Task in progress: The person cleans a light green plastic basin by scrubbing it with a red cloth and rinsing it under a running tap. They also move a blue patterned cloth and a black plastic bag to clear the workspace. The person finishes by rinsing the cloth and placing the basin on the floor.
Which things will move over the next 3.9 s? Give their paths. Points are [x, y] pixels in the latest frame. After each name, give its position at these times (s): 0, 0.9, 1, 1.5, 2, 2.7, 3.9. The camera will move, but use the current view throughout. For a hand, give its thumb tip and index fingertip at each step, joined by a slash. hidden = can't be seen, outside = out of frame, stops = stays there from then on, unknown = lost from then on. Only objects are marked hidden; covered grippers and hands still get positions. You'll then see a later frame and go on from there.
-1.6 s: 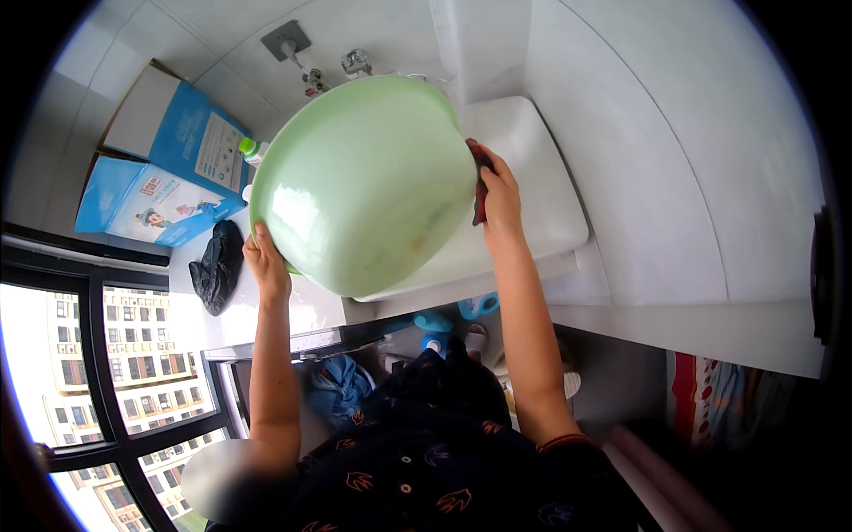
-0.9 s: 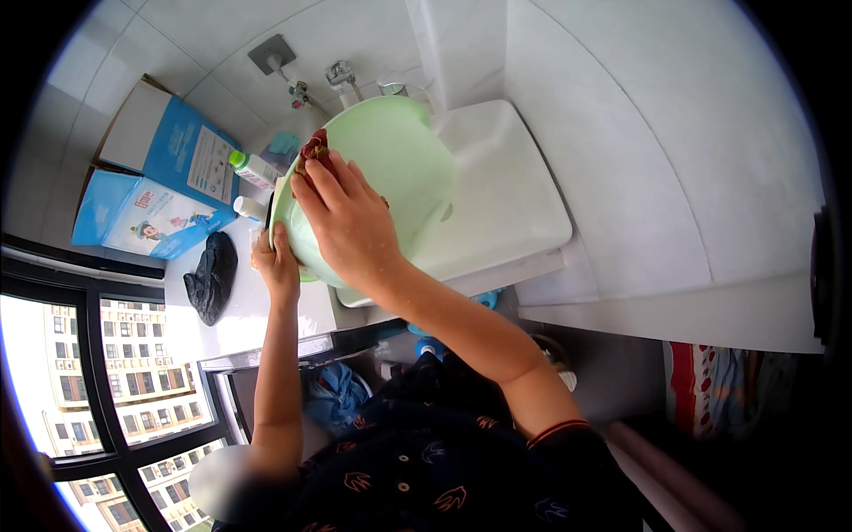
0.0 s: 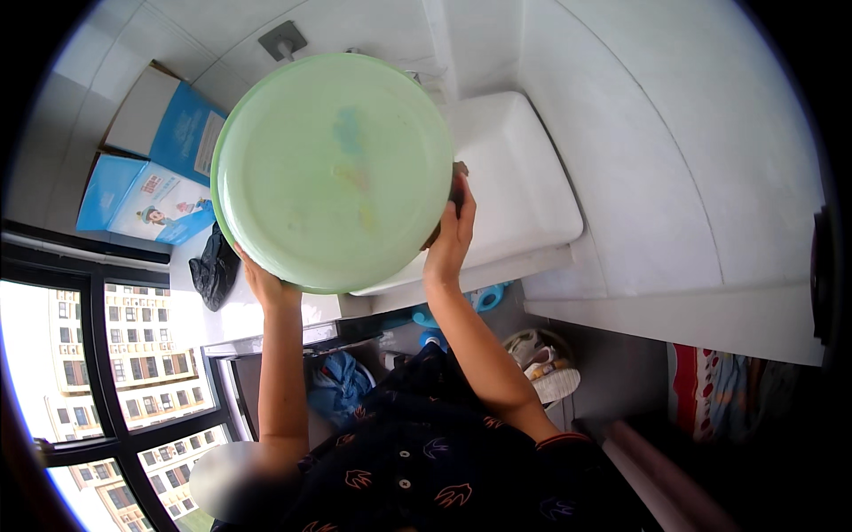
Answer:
light green plastic basin: [333, 173] [337, 237] [340, 243] [346, 236] [347, 235] [339, 221] [342, 216]
red and dark cloth: [454, 196] [380, 146] [379, 151] [315, 218] [398, 174] [329, 212] [434, 89]
left hand: [241, 243]/[257, 224] [268, 296]/[284, 281] [274, 298]/[290, 285] [276, 280]/[293, 271] [283, 275]/[299, 267] [275, 263]/[295, 259] [275, 243]/[286, 243]
right hand: [452, 200]/[458, 176] [387, 152]/[383, 133] [387, 155]/[382, 137] [341, 231]/[315, 211] [413, 190]/[391, 172] [357, 230]/[325, 208] [429, 58]/[426, 78]

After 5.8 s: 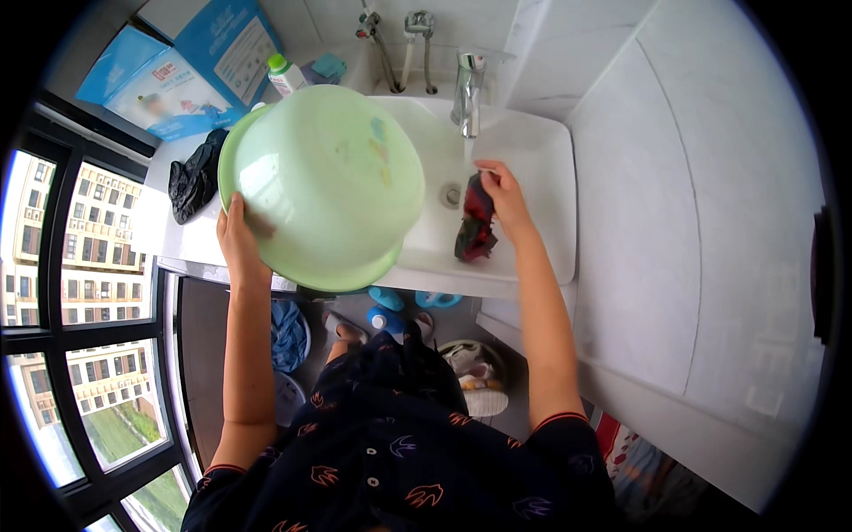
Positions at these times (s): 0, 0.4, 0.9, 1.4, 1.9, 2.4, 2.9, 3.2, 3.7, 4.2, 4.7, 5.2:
light green plastic basin: [324, 186] [326, 185] [326, 183] [319, 187] [350, 189] [386, 199] [440, 216] [488, 226] [495, 213] [494, 202] [462, 216] [502, 248]
red and dark cloth: [475, 219] [456, 212] [494, 215] [484, 236] [485, 230] stops
left hand: [234, 195]/[246, 191] [239, 191]/[250, 187] [240, 189]/[249, 186] [235, 194]/[249, 190] [255, 193]/[271, 190] [286, 200]/[308, 199] [349, 205]/[367, 211] [405, 196]/[413, 202] [438, 153]/[457, 163] [450, 204]/[437, 165] [388, 191]/[395, 174] [368, 198]/[381, 214]
right hand: [483, 174]/[476, 168] [479, 204]/[477, 195] [456, 225]/[464, 218] [492, 225]/[493, 210] [491, 217]/[481, 207] [486, 184]/[478, 187] [529, 211]/[518, 213] [584, 241]/[575, 238] [573, 258]/[566, 243] [534, 237]/[553, 233] [491, 245]/[521, 222] [611, 265]/[597, 253]

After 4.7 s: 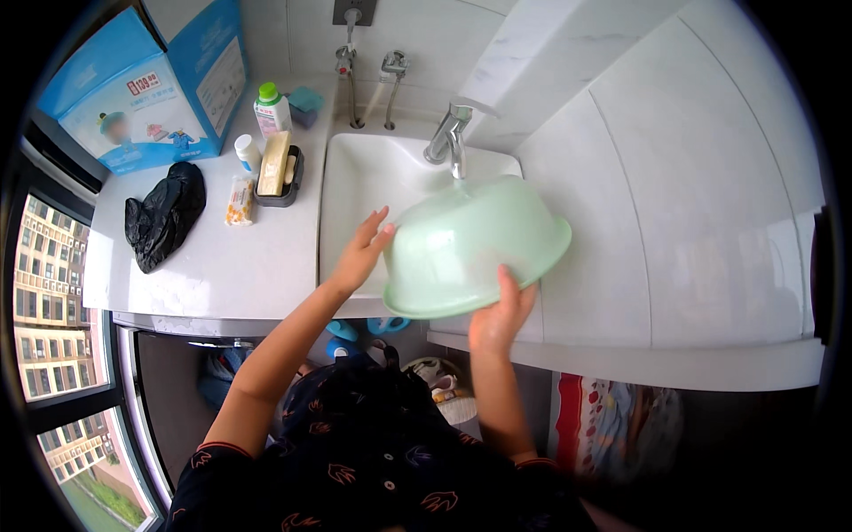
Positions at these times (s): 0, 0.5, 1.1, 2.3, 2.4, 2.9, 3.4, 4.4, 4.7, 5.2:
light green plastic basin: [475, 247] [486, 269] [432, 268] [398, 265] [394, 264] [381, 244] [381, 226] [399, 237] [412, 237] [419, 234]
left hand: [391, 228]/[386, 211] [356, 234]/[360, 248] [347, 228]/[364, 236] [334, 324]/[345, 312] [318, 311]/[335, 299] [317, 281]/[327, 272] [368, 259]/[361, 247] [383, 263]/[393, 255] [401, 253]/[410, 247] [388, 233]/[406, 237]
right hand: [506, 269]/[520, 248] [578, 270]/[563, 262] [515, 251]/[499, 242] [411, 192]/[404, 192] [406, 190]/[399, 189] [439, 222]/[432, 226] [464, 226]/[442, 232] [459, 184]/[457, 188] [461, 161]/[445, 170] [384, 202]/[371, 179]

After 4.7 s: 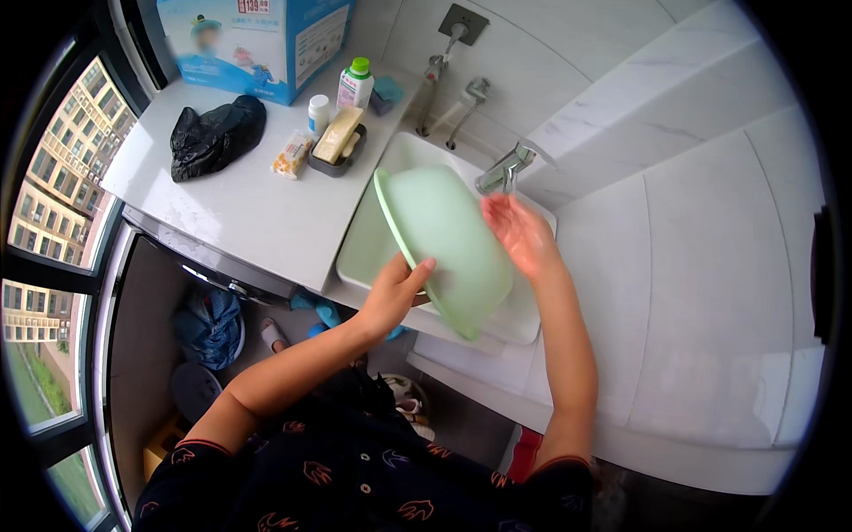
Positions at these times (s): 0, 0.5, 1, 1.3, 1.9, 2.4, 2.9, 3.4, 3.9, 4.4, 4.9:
light green plastic basin: [445, 247] [452, 248] [424, 230] [417, 246] [416, 251] [431, 263] [471, 206] [472, 213] [485, 203] [485, 223] [509, 217]
left hand: [429, 258]/[438, 257] [424, 235]/[437, 247] [368, 209]/[387, 219] [350, 228]/[373, 237] [351, 244]/[373, 248] [350, 234]/[382, 243] [411, 104]/[447, 122] [384, 119]/[427, 138] [350, 178]/[357, 182] [360, 227]/[363, 221] [381, 245]/[376, 225]
right hand: [512, 197]/[495, 199] [430, 206]/[425, 181] [507, 281]/[519, 261] [544, 199]/[559, 173] [501, 285]/[506, 283] [514, 295]/[493, 283] [528, 293]/[510, 285] [516, 289]/[524, 284] [530, 291]/[536, 286] [531, 308]/[535, 306] [531, 311]/[535, 312]

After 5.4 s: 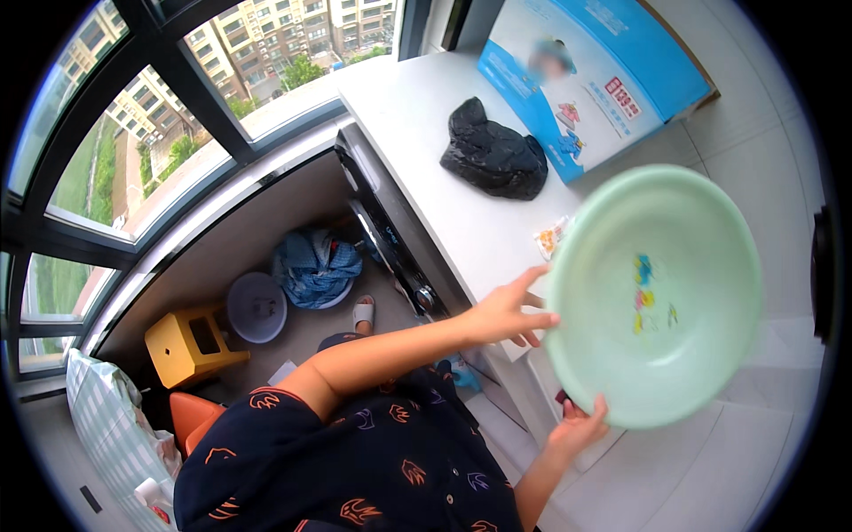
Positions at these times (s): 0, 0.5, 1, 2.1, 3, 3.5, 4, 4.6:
light green plastic basin: [652, 295] [283, 159] [219, 265] [239, 249] [260, 225] [260, 220] [262, 218] [262, 241]
black plastic bag: [493, 154] [493, 154] [480, 128] [466, 120] stops
left hand: [555, 316]/[545, 272] [239, 247]/[242, 244] [211, 330]/[213, 334] [224, 312]/[225, 315] [234, 287]/[236, 289] [231, 279]/[234, 285] [230, 276]/[242, 279] [235, 300]/[248, 301]
right hand: [604, 395]/[605, 385] [470, 193]/[507, 157] [496, 144]/[492, 132] [337, 124]/[358, 95] [457, 230]/[494, 213] [529, 323]/[559, 324] [578, 372]/[583, 364] [682, 381]/[668, 367]

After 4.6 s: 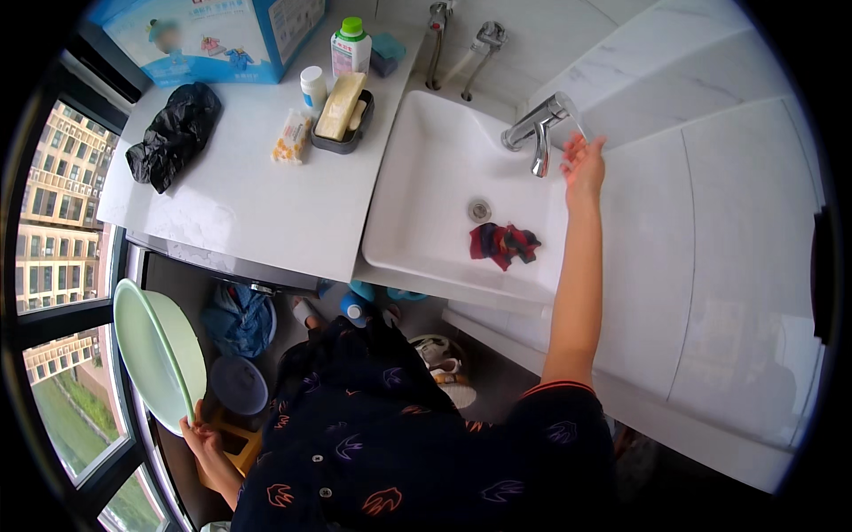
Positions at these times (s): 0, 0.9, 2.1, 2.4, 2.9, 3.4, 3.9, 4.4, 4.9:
light green plastic basin: [160, 356] [163, 352] [169, 347] [171, 357] [167, 349] [166, 356] [172, 359] [169, 380] [166, 367]
red and dark cloth: [503, 245] [502, 248] [411, 208] [434, 222] [454, 207] [409, 244] stops
black plastic bag: [173, 136] [173, 136] [173, 136] [173, 136] [173, 136] [173, 136] [173, 136] [181, 124] [168, 91]
left hand: [182, 411]/[191, 402] [187, 411]/[194, 402] [197, 408]/[202, 407] [201, 413]/[207, 412] [196, 405]/[201, 401] [196, 409]/[200, 404] [204, 411]/[209, 410] [207, 429]/[211, 430] [200, 417]/[206, 419]
right hand: [604, 141]/[575, 138] [490, 220]/[493, 205] [420, 219]/[428, 195] [451, 215]/[452, 197] [487, 185]/[481, 181] [474, 201]/[476, 191] [246, 167]/[233, 136] [207, 136]/[211, 109] [202, 81]/[196, 80]

